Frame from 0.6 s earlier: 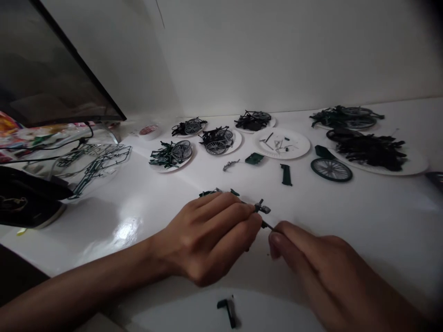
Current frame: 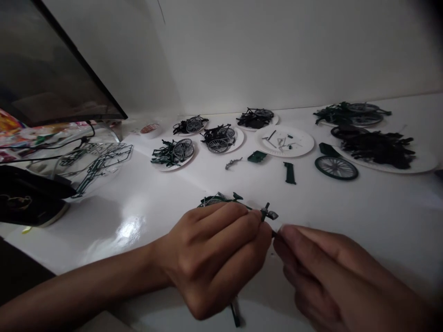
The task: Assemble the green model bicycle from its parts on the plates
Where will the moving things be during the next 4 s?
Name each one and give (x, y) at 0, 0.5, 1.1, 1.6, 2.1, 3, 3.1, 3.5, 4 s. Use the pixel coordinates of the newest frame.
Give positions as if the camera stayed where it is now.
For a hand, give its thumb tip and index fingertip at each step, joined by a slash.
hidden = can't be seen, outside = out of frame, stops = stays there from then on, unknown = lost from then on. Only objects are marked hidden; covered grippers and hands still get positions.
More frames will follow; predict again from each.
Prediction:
green model bicycle frame: (232, 205) (233, 205) (218, 171) (247, 206) (267, 217) (318, 198) (317, 196) (313, 189) (302, 193)
small black screwdriver: (277, 234) (273, 234) (329, 191) hidden hidden hidden hidden hidden hidden
left hand: (262, 252)/(264, 248) (259, 242)/(268, 240) (235, 177)/(231, 164) (218, 156)/(240, 166) (236, 165)/(240, 178) (241, 180)/(246, 176) (249, 198)/(254, 193) (304, 287)/(294, 280) (279, 257)/(268, 264)
right hand: (277, 231)/(287, 268) (284, 252)/(278, 261) (312, 195)/(312, 198) (288, 204)/(282, 188) (278, 207)/(272, 200) (333, 182)/(324, 182) unknown

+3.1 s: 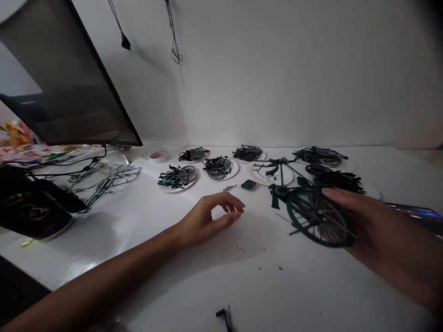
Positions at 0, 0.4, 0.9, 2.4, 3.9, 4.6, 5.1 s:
green model bicycle frame: (286, 214) (284, 209) (280, 213) (283, 224) hidden outside (389, 180)
spoked model bicycle wheel: (309, 196) (309, 196) (309, 196) (309, 196) (309, 196) (309, 196) (328, 197)
left hand: (240, 214)/(245, 211) (282, 288)/(276, 287) (263, 263)/(256, 273) (262, 254)/(264, 258) (226, 206)/(226, 205) (225, 192)/(229, 191) (309, 199)/(314, 204)

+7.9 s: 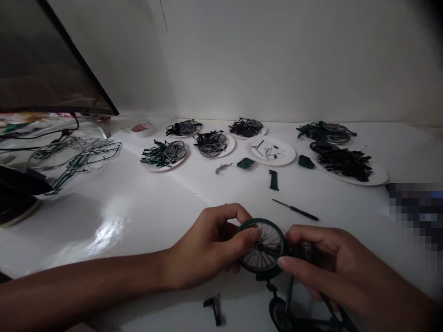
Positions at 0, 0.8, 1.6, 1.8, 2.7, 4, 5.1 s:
green model bicycle frame: (301, 297) (303, 300) (306, 294) (303, 286) (301, 281) (307, 295) (315, 294)
spoked model bicycle wheel: (261, 245) (261, 245) (265, 241) (263, 241) (264, 231) (267, 232) (272, 239)
left hand: (263, 229)/(248, 238) (273, 241)/(251, 237) (265, 224)/(256, 236) (276, 248)/(269, 246) (281, 246)/(273, 251) (265, 217)/(267, 237) (265, 202)/(265, 218)
right hand: (273, 252)/(282, 255) (273, 251)/(274, 251) (279, 249)/(274, 249) (281, 248)/(276, 249) (284, 235)/(281, 222) (282, 240)/(273, 231) (280, 246)/(275, 253)

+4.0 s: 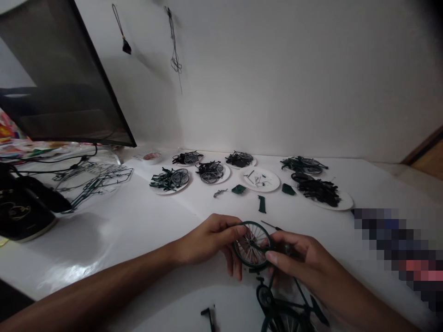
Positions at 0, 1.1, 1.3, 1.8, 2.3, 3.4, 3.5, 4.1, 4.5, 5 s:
green model bicycle frame: (284, 297) (287, 292) (287, 291) (289, 279) (290, 268) (282, 286) (284, 286) (277, 280) (277, 289) (279, 293)
spoked model bicycle wheel: (253, 244) (257, 249) (254, 254) (254, 259) (254, 265) (259, 230) (261, 229) (270, 220) (266, 222) (265, 225)
left hand: (249, 229)/(252, 247) (248, 217)/(250, 232) (250, 191)/(248, 191) (267, 180)/(267, 176) (276, 179)/(272, 181) (242, 248)/(260, 249) (244, 248)/(257, 251) (262, 246)/(258, 251) (263, 249)/(258, 253) (262, 254)/(257, 259)
right hand: (263, 250)/(259, 245) (261, 253)/(259, 263) (262, 258)/(260, 260) unknown

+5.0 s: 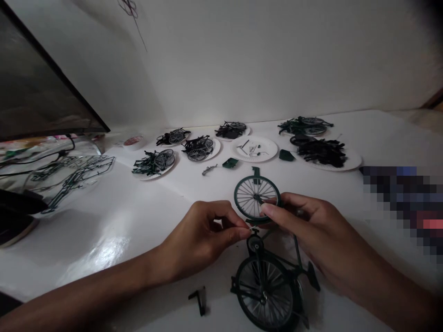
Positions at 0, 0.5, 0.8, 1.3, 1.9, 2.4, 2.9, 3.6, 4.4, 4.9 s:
green model bicycle frame: (273, 270) (273, 272) (273, 275) (272, 276) (274, 288) (278, 292) (281, 293) (281, 290) (283, 288) (287, 277)
spoked model bicycle wheel: (258, 197) (257, 198) (256, 199) (254, 201) (251, 209) (250, 212) (249, 214) (250, 212) (251, 214) (255, 212)
thin silver metal rod: (253, 231) (249, 230) (250, 231) (247, 229) (251, 221) (253, 229) (254, 230) (256, 226) (256, 227) (259, 229)
left hand: (253, 231)/(248, 237) (251, 228)/(245, 234) (251, 230)/(245, 234) (247, 229)/(243, 234) (256, 228)/(245, 216) (253, 219)/(245, 221) (244, 213)/(238, 224) (250, 253)/(261, 238) (248, 249)/(263, 231) unknown
right hand: (261, 202)/(252, 200) (262, 208)/(254, 200) (260, 205)/(252, 200) (258, 206)/(253, 210) (257, 212)/(252, 218) (255, 214)/(242, 211) (254, 217)/(242, 212) (257, 215)/(245, 211) (258, 215)/(250, 216) (260, 211)/(256, 220)

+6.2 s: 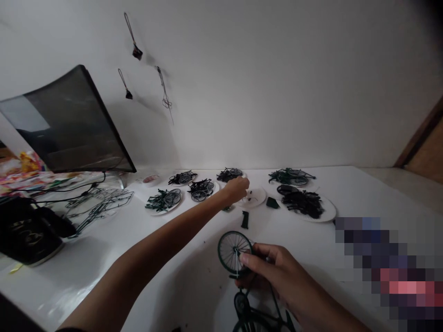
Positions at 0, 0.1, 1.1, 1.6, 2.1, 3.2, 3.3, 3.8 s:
green model bicycle frame: (260, 306) (260, 306) (254, 315) (256, 320) (256, 321) (256, 304) (257, 300) (256, 300)
spoked model bicycle wheel: (235, 251) (235, 251) (232, 252) (232, 253) (232, 254) (238, 243) (238, 242) (232, 249)
small silver axle pin: hidden hidden (231, 251) (233, 251) (233, 253) (231, 256) (231, 255) (224, 261)
left hand: (251, 191)/(249, 186) (250, 189)/(248, 185) (231, 258)/(228, 252) (231, 254)/(229, 252) (229, 255)/(232, 255) (231, 260)/(229, 257) (232, 262)/(227, 259) (232, 290)/(234, 239)
right hand: (238, 249)/(238, 257) (237, 250)/(238, 259) (233, 249)/(232, 259) (235, 248)/(234, 261) (235, 250)/(233, 261) (243, 253)/(250, 264) (245, 253)/(252, 262) (242, 261)/(242, 261)

